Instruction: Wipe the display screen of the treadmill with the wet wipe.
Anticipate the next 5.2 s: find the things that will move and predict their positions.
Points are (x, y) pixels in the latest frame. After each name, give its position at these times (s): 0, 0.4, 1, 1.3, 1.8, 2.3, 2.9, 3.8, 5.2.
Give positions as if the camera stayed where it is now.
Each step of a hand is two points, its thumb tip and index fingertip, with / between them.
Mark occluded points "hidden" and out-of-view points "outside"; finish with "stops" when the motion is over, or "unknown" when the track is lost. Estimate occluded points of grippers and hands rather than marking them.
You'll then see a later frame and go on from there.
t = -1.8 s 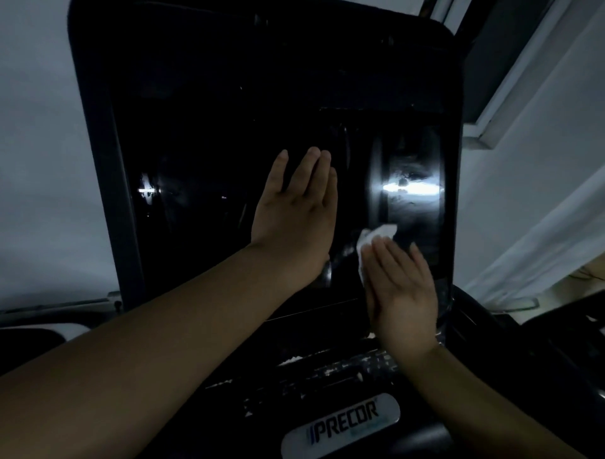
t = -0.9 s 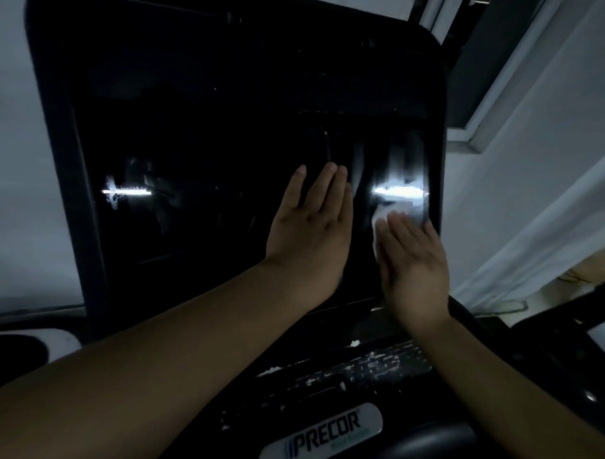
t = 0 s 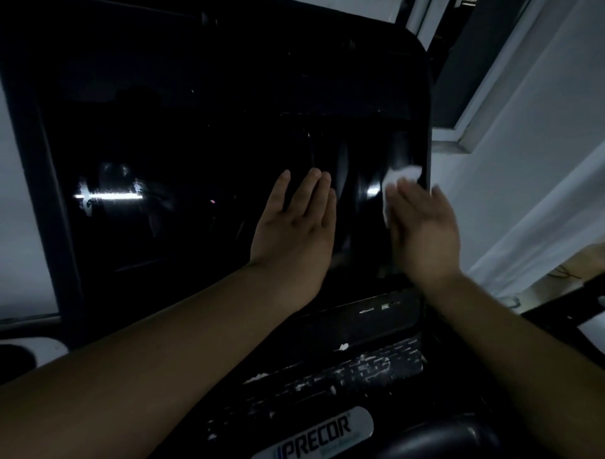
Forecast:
white wet wipe: (399, 185) (350, 226) (368, 259) (404, 260) (348, 264) (367, 269) (358, 255) (356, 216) (272, 137)
left hand: (323, 254)/(328, 178) (328, 250)/(330, 179) (325, 259)/(330, 179) (329, 253)/(333, 176) (200, 305)/(236, 227) (192, 315)/(229, 234) (187, 315)/(226, 233) (256, 286)/(272, 188) (237, 283)/(259, 238)
right hand: (399, 207)/(393, 189) (350, 259)/(345, 236) (367, 290)/(365, 264) (400, 281)/(401, 260) (342, 298)/(342, 268) (359, 295)/(362, 274) (358, 298)/(356, 258) (351, 247)/(350, 213) (278, 181)/(267, 144)

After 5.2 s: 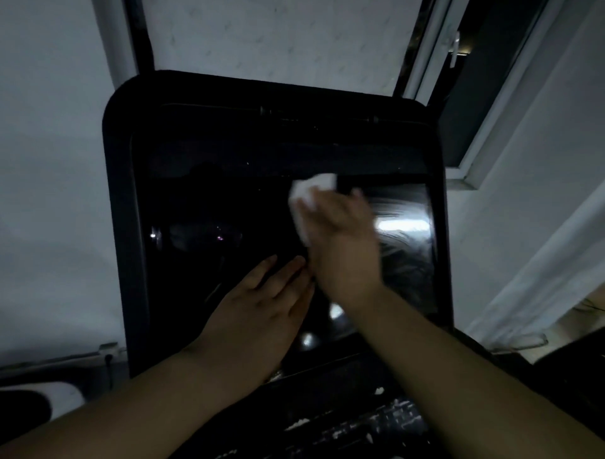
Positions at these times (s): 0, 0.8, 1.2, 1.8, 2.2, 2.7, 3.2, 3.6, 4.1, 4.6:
white wet wipe: (309, 196) (282, 286) (378, 268) (281, 235) (204, 320) (252, 259) (364, 324) (236, 357) (263, 270) (285, 188)
left hand: (283, 328)/(298, 284) (176, 366)/(170, 279) (172, 370)/(168, 275) (172, 372)/(166, 273) (172, 368)/(163, 273) (176, 367)/(168, 271) (176, 369)/(167, 271) (200, 377)/(196, 284) (236, 369)/(224, 280) (256, 364)/(246, 272)
right hand: (315, 233)/(305, 201) (291, 321)/(277, 298) (371, 303)/(369, 273) (287, 274)/(275, 243) (227, 350)/(205, 334) (273, 292)/(253, 273) (363, 352)/(357, 333) (250, 381)/(240, 370) (275, 304)/(262, 282) (289, 229)/(279, 194)

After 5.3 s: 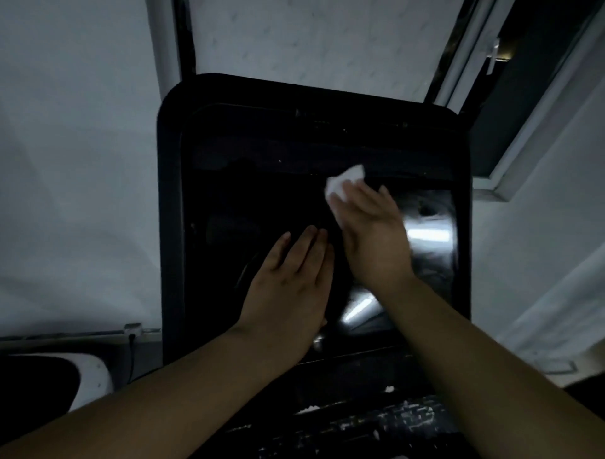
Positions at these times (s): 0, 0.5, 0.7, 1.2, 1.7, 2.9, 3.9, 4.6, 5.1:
white wet wipe: (342, 185) (433, 216) (386, 253) (373, 298) (374, 326) (440, 279) outside hidden hidden
left hand: (331, 310)/(328, 234) (356, 290)/(358, 221) (357, 292)/(356, 221) (356, 292)/(355, 222) (356, 294)/(357, 222) (381, 294)/(384, 184) outside unknown
right hand: (348, 223)/(340, 197) (429, 249)/(423, 220) (394, 283)/(383, 260) (375, 332)/(367, 307) (377, 343)/(369, 334) (458, 257)/(459, 261) outside unknown

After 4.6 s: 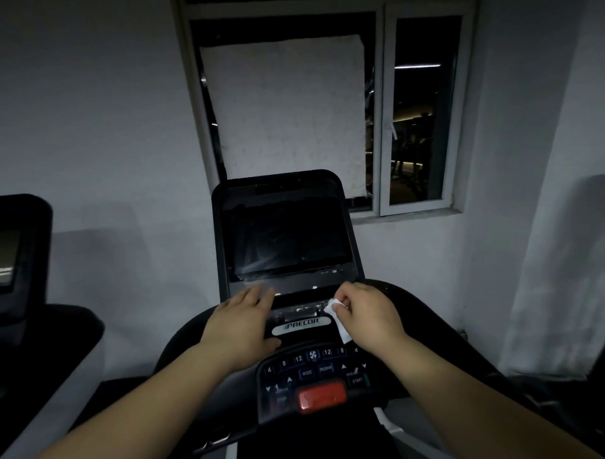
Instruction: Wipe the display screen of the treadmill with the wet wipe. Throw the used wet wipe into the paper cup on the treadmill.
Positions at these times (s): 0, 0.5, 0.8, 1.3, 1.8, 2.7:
white wet wipe: (338, 319) (362, 443) outside outside outside outside
left hand: (282, 337)/(273, 281) outside/(267, 372) outside/(310, 410) outside outside outside
right hand: (335, 301)/(338, 302) (358, 412)/(363, 412) outside outside outside outside

